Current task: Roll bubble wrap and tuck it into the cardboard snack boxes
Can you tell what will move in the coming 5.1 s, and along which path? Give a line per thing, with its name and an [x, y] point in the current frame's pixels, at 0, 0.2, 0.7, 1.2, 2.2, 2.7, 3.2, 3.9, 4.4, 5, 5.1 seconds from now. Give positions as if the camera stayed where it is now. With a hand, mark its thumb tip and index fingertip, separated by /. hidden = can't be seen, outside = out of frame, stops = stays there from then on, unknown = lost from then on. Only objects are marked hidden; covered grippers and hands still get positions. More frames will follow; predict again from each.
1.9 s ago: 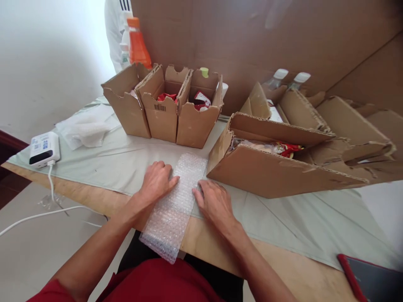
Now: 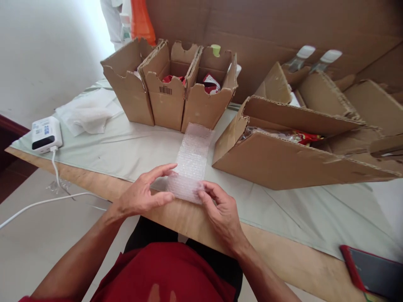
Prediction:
clear bubble wrap sheet: [192, 165] [191, 165] [192, 163] [190, 170] [188, 181] [190, 177] [195, 196] [253, 219] [354, 163] [332, 163] [332, 163]
cardboard box with red and yellow snack pack: [293, 151] [293, 151] [293, 151] [293, 151] [293, 151] [293, 151] [293, 151] [293, 151] [302, 153] [322, 148] [322, 148]
left hand: [174, 190]/[179, 166] [172, 183]/[177, 169] [175, 186]/[180, 169] [174, 184]/[179, 173] [174, 189]/[181, 174] [172, 185]/[170, 174] [196, 197]/[193, 188] [258, 157]/[281, 120] [251, 163]/[274, 161] [254, 160]/[265, 124] [249, 161]/[240, 120]
right hand: [200, 190]/[195, 186] [205, 187]/[204, 177] [199, 197]/[189, 193] [202, 196]/[195, 189] [201, 198]/[193, 190] [200, 187]/[196, 178] [206, 210]/[210, 183] [279, 231]/[272, 220] [400, 151]/[360, 161] outside outside

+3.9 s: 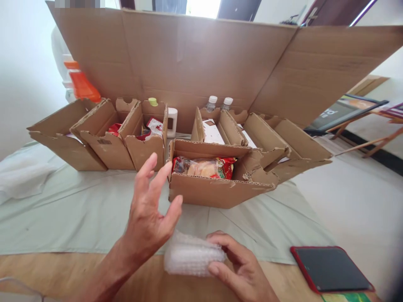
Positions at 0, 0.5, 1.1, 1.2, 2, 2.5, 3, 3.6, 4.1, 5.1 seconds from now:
clear bubble wrap sheet: [192, 256] [240, 182] [235, 182] [235, 182] [235, 182] [235, 182] [235, 182] [235, 182] hidden hidden
cardboard box with red and yellow snack pack: [214, 179] [214, 178] [217, 176] [217, 176] [159, 175] [207, 200] [208, 186] [193, 165] [183, 130] [183, 130]
left hand: [175, 194]/[173, 165] [176, 198]/[189, 194] [177, 196]/[170, 167] [176, 196]/[159, 163] [117, 215]/[110, 188] [163, 194]/[161, 169] [180, 214]/[173, 184] [166, 192]/[168, 178] [161, 189]/[157, 173] [151, 183]/[150, 174]
right hand: [211, 262]/[207, 250] [253, 172]/[245, 179] [288, 180]/[274, 174] [308, 194]/[304, 184] [198, 215]/[200, 203] [227, 240]/[234, 229] [221, 220]/[224, 212] [193, 200]/[203, 197] [168, 190]/[166, 182] [149, 157]/[154, 132]

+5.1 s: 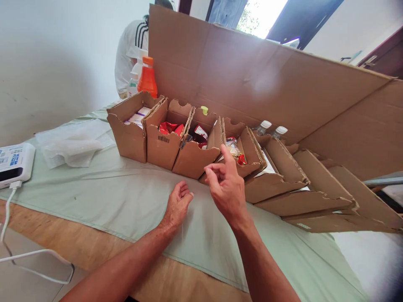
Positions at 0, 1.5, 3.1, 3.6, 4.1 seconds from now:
cardboard box with maroon and white snack bag: [198, 145] [236, 224] hidden [246, 196] [246, 196]
left hand: [191, 192]/[187, 181] [176, 217]/[181, 198] unknown
right hand: [209, 171]/[218, 147] [262, 266]/[262, 250] unknown

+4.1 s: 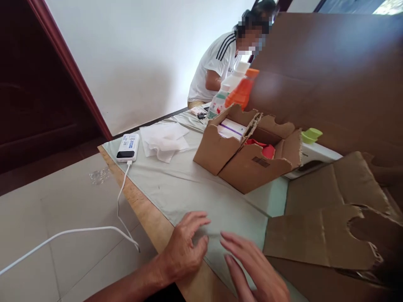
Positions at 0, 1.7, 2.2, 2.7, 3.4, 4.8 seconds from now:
cardboard box with maroon and white snack bag: [337, 256] [337, 256] [337, 256] [337, 256] outside outside
clear bubble wrap sheet: hidden [211, 239] [235, 296] [239, 282] outside [284, 290]
left hand: [203, 236]/[213, 221] [199, 245]/[218, 244] outside/[250, 295] [233, 242]/[242, 247] [316, 283]/[325, 287] [257, 282]/[266, 261]
right hand: [220, 238]/[207, 224] [229, 297]/[214, 281] outside outside outside outside

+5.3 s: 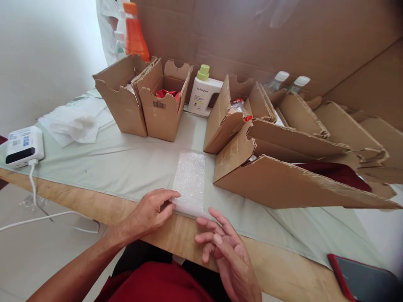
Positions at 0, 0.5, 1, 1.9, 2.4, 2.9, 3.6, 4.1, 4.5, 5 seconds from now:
cardboard box with maroon and white snack bag: [293, 169] [293, 169] [293, 169] [293, 169] [293, 169] [293, 169] [293, 169] [299, 180] [302, 177] [312, 173]
clear bubble wrap sheet: [190, 186] [189, 184] [189, 185] [187, 190] [186, 196] [178, 206] [364, 254] outside [298, 172] [203, 137]
left hand: [172, 203]/[183, 196] [171, 197]/[177, 184] [174, 207]/[184, 202] [176, 196]/[183, 188] [175, 197]/[180, 188] [171, 208]/[163, 182] [259, 176]/[288, 154] [244, 184]/[268, 189] [242, 185]/[263, 190] [230, 186]/[234, 151]
right hand: [215, 230]/[209, 210] [200, 218]/[191, 205] [200, 209]/[190, 203] [200, 211]/[192, 201] [198, 212]/[193, 201] [197, 215]/[189, 206] [329, 262]/[315, 245] [347, 192]/[327, 186] [288, 181]/[280, 187] outside

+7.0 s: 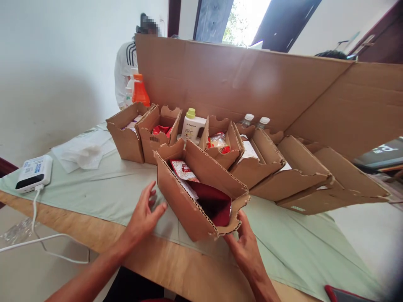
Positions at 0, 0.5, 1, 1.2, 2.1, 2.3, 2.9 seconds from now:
cardboard box with maroon and white snack bag: [200, 191] [199, 178] [195, 174] [198, 171] [191, 151] [190, 146] [191, 142]
left hand: [167, 199]/[157, 180] [176, 185]/[175, 171] [170, 185]/[173, 169] [176, 186]/[179, 171] [175, 173]/[172, 158] [174, 162]/[175, 152] [175, 183]/[173, 170]
right hand: [220, 223]/[225, 204] [206, 212]/[207, 210] [202, 208]/[202, 211] [203, 207]/[203, 210] [197, 182]/[195, 181] stops

